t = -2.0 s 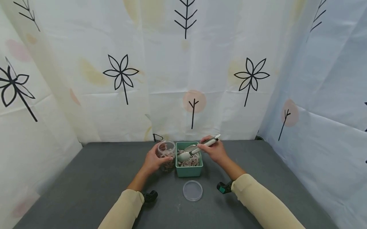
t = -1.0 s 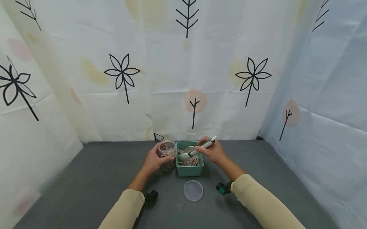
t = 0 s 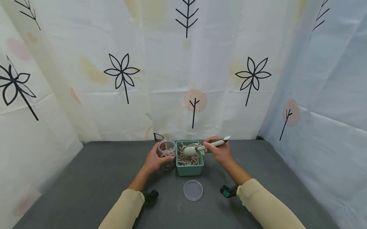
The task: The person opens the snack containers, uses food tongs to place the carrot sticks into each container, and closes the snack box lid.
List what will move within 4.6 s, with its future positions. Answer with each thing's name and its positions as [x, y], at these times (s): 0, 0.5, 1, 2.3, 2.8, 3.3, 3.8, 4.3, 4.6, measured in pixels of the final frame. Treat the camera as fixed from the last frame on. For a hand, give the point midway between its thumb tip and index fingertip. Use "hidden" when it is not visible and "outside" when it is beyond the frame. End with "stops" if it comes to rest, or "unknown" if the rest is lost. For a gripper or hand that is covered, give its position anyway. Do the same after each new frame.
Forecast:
white and steel food tongs: [206, 146] [207, 139] [198, 130] [196, 133] [203, 133] [205, 140] [206, 143] [203, 146] [205, 143]
bunch of beige snack strips: [187, 149] [186, 140] [173, 133] [167, 146] hidden hidden hidden hidden hidden
right hand: [204, 143] [206, 136] [196, 128] [196, 131] [204, 130] [204, 136] [203, 142] [201, 143] [202, 140]

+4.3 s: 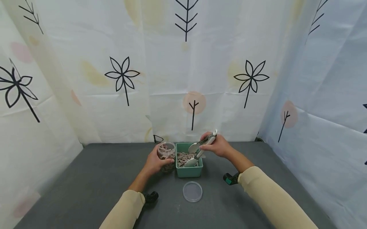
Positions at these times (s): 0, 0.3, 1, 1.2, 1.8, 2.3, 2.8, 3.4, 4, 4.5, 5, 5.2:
white and steel food tongs: [202, 147] [204, 144] [202, 147] [202, 147] [202, 148] [202, 149] [203, 148] [206, 145] [208, 138] [201, 134] [192, 135] [190, 135]
bunch of beige snack strips: hidden hidden hidden hidden hidden hidden hidden [187, 150] [185, 141] [176, 138] [167, 141] [165, 142]
right hand: [200, 144] [201, 141] [201, 146] [201, 146] [200, 148] [200, 149] [201, 148] [203, 144] [206, 136] [198, 133] [189, 133] [187, 133]

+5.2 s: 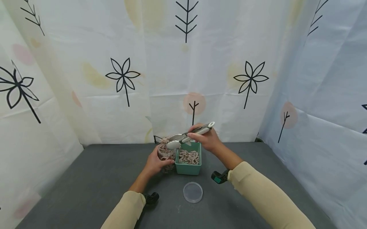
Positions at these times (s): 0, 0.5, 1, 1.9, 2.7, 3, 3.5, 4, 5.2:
white and steel food tongs: [190, 135] [187, 135] [186, 135] [183, 134] [187, 130] [193, 130] [189, 129] [182, 136] [196, 129]
right hand: [187, 134] [184, 133] [183, 133] [180, 133] [185, 127] [190, 127] [187, 127] [179, 134] [195, 127]

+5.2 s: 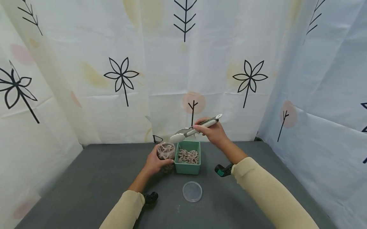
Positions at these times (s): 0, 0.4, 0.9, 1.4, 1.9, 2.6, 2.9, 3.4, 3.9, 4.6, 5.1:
white and steel food tongs: [195, 128] [203, 134] [202, 145] [201, 147] [199, 147] [199, 147] [199, 146] [202, 144] [205, 135] [190, 130] [186, 136]
bunch of beige snack strips: hidden hidden hidden hidden hidden hidden [183, 152] [184, 150] [184, 141] [166, 137] [164, 143]
right hand: [194, 127] [202, 132] [200, 143] [199, 145] [198, 144] [198, 144] [198, 144] [201, 140] [204, 132] [190, 127] [185, 133]

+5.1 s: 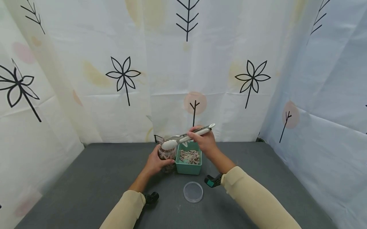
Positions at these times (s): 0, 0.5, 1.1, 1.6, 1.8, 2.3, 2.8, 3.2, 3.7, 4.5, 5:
white and steel food tongs: [188, 136] [189, 136] [192, 132] [191, 134] [189, 135] [188, 134] [188, 136] [188, 138] [206, 131] [233, 139] [235, 145]
right hand: [187, 133] [188, 133] [193, 129] [189, 132] [187, 133] [187, 131] [187, 133] [188, 135] [208, 127] [234, 136] [235, 143]

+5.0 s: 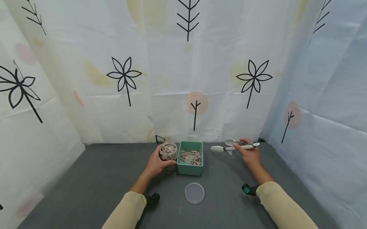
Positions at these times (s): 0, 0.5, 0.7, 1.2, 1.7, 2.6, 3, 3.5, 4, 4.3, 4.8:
white and steel food tongs: [236, 146] [239, 152] [240, 156] [239, 164] stops
clear round plastic lid: [194, 193] [194, 193] [194, 193] [194, 193] [194, 193] [194, 193] [194, 193] [194, 193] [194, 193] [194, 185] [186, 161]
right hand: [237, 143] [244, 149] [246, 156] [251, 168] [255, 168] [222, 174] [204, 181] [188, 194] [188, 197] [188, 189] [180, 165]

